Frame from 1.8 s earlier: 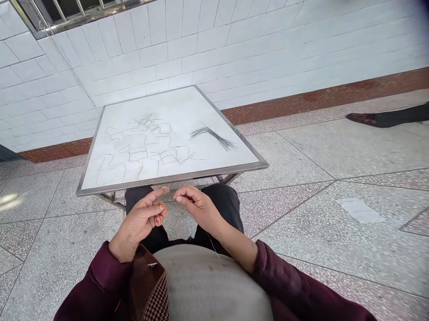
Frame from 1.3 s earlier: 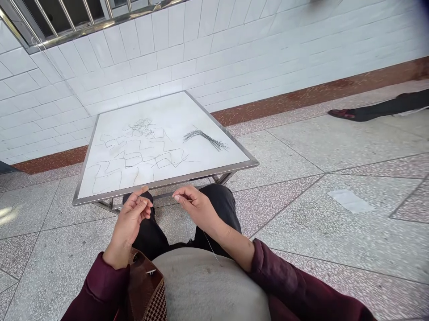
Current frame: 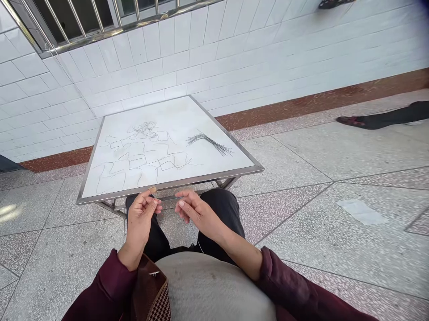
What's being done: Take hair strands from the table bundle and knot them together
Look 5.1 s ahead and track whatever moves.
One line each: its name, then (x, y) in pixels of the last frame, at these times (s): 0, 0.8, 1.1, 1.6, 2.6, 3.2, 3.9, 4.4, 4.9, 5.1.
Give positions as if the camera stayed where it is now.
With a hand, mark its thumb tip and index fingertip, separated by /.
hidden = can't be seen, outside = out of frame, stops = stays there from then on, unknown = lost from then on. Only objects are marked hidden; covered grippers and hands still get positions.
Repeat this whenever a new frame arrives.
thin dark wire-like strand: (174, 199) (166, 213) (166, 213) (167, 214) (165, 213) (165, 214) (165, 216) (168, 220) (169, 214) (169, 210)
left hand: (157, 198)/(155, 189) (162, 199)/(158, 190) (163, 200)/(158, 190) (167, 206)/(163, 194) (163, 204)/(159, 190) (163, 204)/(159, 191) (163, 204)/(160, 192) (166, 217)/(170, 201) (166, 214)/(168, 197) (164, 208)/(162, 194)
right hand: (179, 201)/(175, 197) (166, 215)/(169, 218) (167, 215)/(171, 221) (168, 214)/(170, 220) (169, 217)/(167, 217) (168, 216)/(166, 218) (168, 219)/(167, 217) (170, 224)/(169, 229) (170, 219)/(173, 219) (175, 213)/(177, 207)

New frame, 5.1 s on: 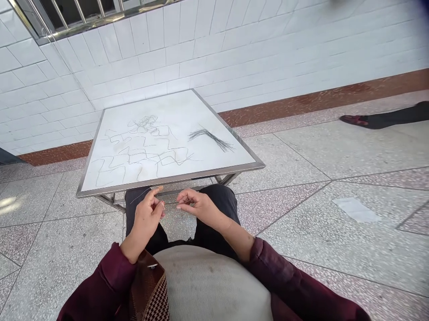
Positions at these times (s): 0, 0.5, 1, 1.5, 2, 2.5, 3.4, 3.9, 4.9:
thin dark wire-like strand: (170, 204) (173, 203) (176, 203) (175, 206) (172, 211) (172, 216) (171, 200) (178, 189) (174, 129)
left hand: (164, 203)/(163, 188) (169, 203)/(166, 188) (170, 206)/(167, 188) (169, 210)/(169, 191) (170, 212)/(167, 193) (172, 219)/(175, 200) (174, 209)/(179, 207) (184, 199)/(185, 199) (161, 199)/(161, 199)
right hand: (175, 207)/(177, 202) (177, 203)/(181, 195) (182, 197)/(182, 197) (187, 195)/(186, 197) (177, 212)/(174, 209) (175, 214)/(173, 218) (172, 194)/(169, 196) (172, 177)/(175, 181) (174, 127)/(175, 129)

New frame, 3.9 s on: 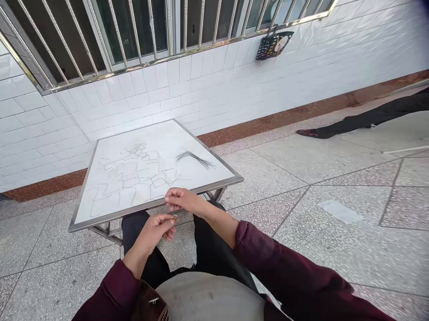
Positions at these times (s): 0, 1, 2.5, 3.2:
thin dark wire-like strand: (170, 210) (163, 155) (150, 188) (153, 189)
left hand: (177, 219)/(179, 220) (157, 223)/(158, 223) (147, 190)/(154, 192) (149, 197)/(156, 194)
right hand: (164, 199)/(167, 202) (163, 152)/(164, 155) (154, 184)/(152, 188) (156, 186)/(154, 190)

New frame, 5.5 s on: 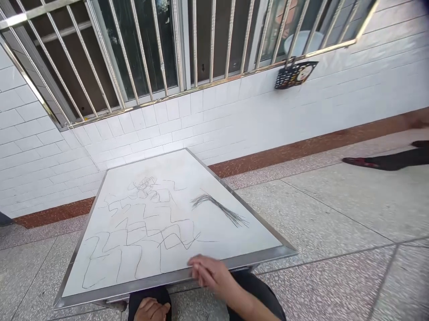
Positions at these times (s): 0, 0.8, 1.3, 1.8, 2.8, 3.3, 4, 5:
thin dark wire-like strand: hidden hidden hidden hidden hidden hidden (213, 199) (179, 281)
right hand: (194, 260)/(188, 264) (223, 262)/(216, 258) (219, 207)/(219, 207) (221, 207)/(220, 209) (217, 199)/(217, 201) (218, 200)/(217, 202) (218, 201)/(217, 203) (198, 287)/(198, 291)

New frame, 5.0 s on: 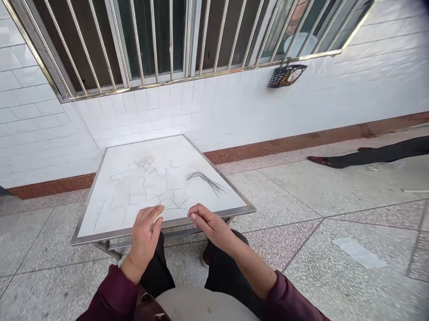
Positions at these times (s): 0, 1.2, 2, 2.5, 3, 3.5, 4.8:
thin dark wire-like strand: (178, 212) (184, 228) (184, 231) (183, 226) (184, 232) (182, 234) (174, 235)
left hand: (160, 220)/(165, 211) (183, 241)/(180, 224) (178, 247)/(180, 231) (167, 238)/(167, 224) (185, 237)/(185, 221) (181, 233)/(179, 220) (172, 227)/(170, 214)
right hand: (191, 213)/(190, 217) (189, 230)/(188, 233) (192, 230)/(191, 235) (199, 221)/(198, 226) (188, 230)/(187, 235) (188, 232)/(184, 234) (179, 244)/(175, 237)

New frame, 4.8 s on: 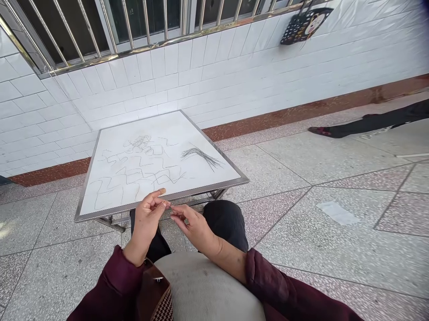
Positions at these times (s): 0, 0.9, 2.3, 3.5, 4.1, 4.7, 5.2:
thin dark wire-like strand: (169, 208) (162, 214) (165, 218) (170, 221) (172, 217) (175, 210) (176, 211)
left hand: (166, 201)/(165, 190) (156, 198)/(154, 190) (158, 202)/(157, 195) (167, 209)/(167, 201) (164, 205)/(164, 196) (152, 203)/(156, 196) (154, 204)/(154, 197)
right hand: (174, 216)/(170, 210) (170, 223)/(167, 224) (179, 230)/(171, 231) (173, 226)/(172, 230) (175, 224)/(177, 228) (178, 220)/(180, 224) (180, 219)/(181, 223)

